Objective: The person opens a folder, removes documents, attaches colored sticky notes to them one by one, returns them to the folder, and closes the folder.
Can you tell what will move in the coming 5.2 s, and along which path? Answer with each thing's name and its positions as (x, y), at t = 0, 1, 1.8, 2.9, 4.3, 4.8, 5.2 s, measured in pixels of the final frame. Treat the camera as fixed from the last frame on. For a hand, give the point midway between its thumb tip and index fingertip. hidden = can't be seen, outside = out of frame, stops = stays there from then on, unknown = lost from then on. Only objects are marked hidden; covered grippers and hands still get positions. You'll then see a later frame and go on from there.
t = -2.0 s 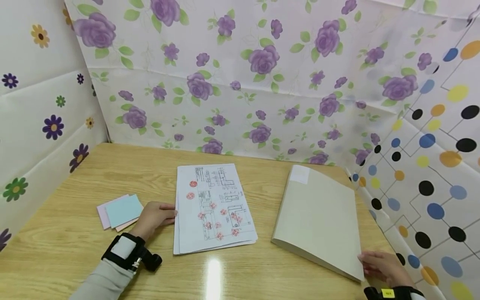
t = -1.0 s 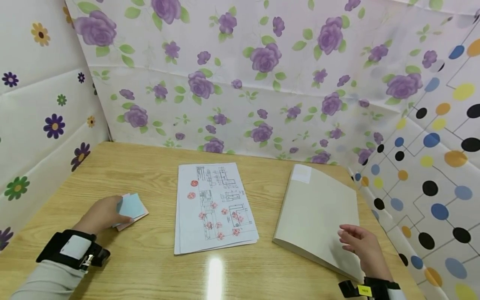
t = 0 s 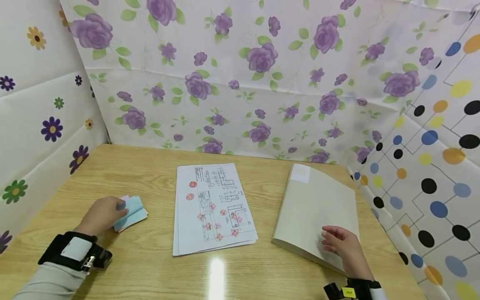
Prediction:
blue sticky note pad: (132, 211) (149, 183) (219, 189) (223, 208) (218, 212) (213, 197) (222, 220)
left hand: (127, 207) (145, 183) (214, 187) (213, 190) (194, 183) (204, 187) (221, 201)
right hand: (317, 228) (305, 221) (242, 205) (235, 209) (233, 217) (235, 207) (227, 204)

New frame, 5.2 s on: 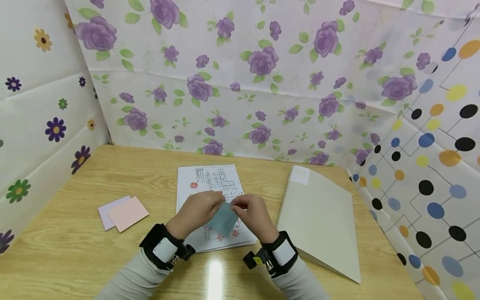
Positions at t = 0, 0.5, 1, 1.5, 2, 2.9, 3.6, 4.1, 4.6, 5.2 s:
blue sticky note pad: (223, 220) (223, 227) (216, 229) (196, 215) (168, 194) (165, 195) stops
single blue sticky note: hidden (224, 209) (224, 207) (231, 198) (209, 208) (195, 214) (195, 222) stops
left hand: (222, 201) (214, 214) (208, 214) (187, 204) (158, 189) (151, 186) (194, 213) (188, 221) stops
right hand: (228, 204) (232, 204) (233, 202) (241, 196) (220, 206) (205, 214) (194, 215) (189, 221) stops

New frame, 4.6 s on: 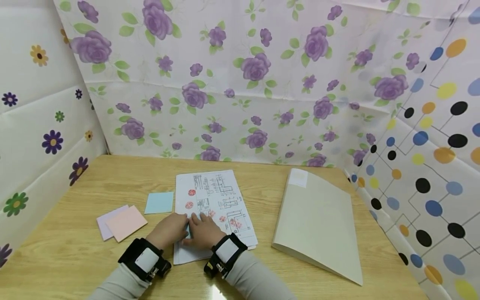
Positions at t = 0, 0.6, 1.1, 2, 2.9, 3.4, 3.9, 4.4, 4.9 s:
pink sticky note pad: (126, 223) (126, 223) (126, 223) (126, 223) (131, 218) (132, 218) (154, 205) (196, 205) (201, 208)
left hand: (186, 228) (184, 230) (181, 232) (175, 219) (131, 221) (131, 226) (154, 208) (196, 205) (202, 210)
right hand: (184, 227) (187, 226) (196, 225) (201, 224) unknown

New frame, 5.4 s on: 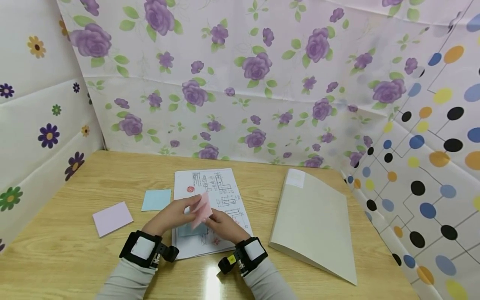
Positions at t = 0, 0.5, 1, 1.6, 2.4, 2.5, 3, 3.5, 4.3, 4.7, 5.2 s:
pink sticky note pad: (201, 212) (203, 211) (200, 217) (200, 216) (198, 220) (198, 220) (187, 213) (159, 202) stops
single pink sticky note: hidden hidden (206, 203) (202, 204) (213, 197) (214, 197) (224, 194) (220, 202) (221, 213) stops
left hand: (198, 204) (200, 196) (200, 204) (190, 202) (188, 210) (188, 210) (175, 204) (149, 196) (190, 201) (210, 213) (210, 224)
right hand: (198, 212) (201, 207) (205, 200) (208, 204) (217, 205) (217, 204) (225, 202) (226, 203) (228, 210) (226, 210) (227, 205)

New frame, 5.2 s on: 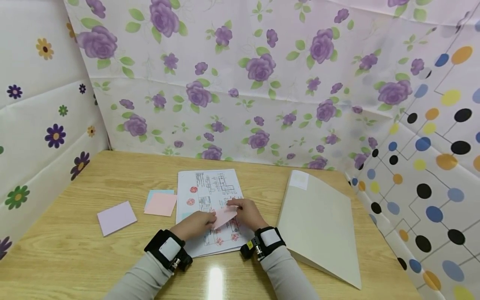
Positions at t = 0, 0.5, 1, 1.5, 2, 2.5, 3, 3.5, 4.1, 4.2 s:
single blue sticky note: (185, 216) (185, 216) (185, 216) (185, 216) (185, 216) (185, 216) (185, 216) (185, 216) (200, 216) (201, 215)
left hand: (213, 225) (214, 220) (213, 221) (206, 227) (208, 233) (210, 240) (210, 238) (206, 243) (200, 229) (198, 226)
right hand: (230, 206) (216, 210) (225, 209) (223, 206) (207, 216) (230, 211) (239, 214) (245, 207) (253, 206) (254, 207)

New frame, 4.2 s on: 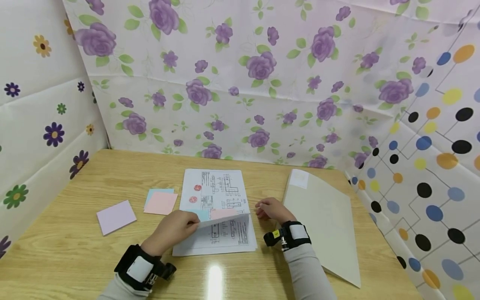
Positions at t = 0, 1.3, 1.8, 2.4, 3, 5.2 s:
technical drawing sheet with red stamps: (215, 197) (167, 177) (157, 182) (152, 186) (147, 191) (147, 191)
left hand: (198, 225) (132, 194) (121, 203) (118, 209) (115, 221) unknown

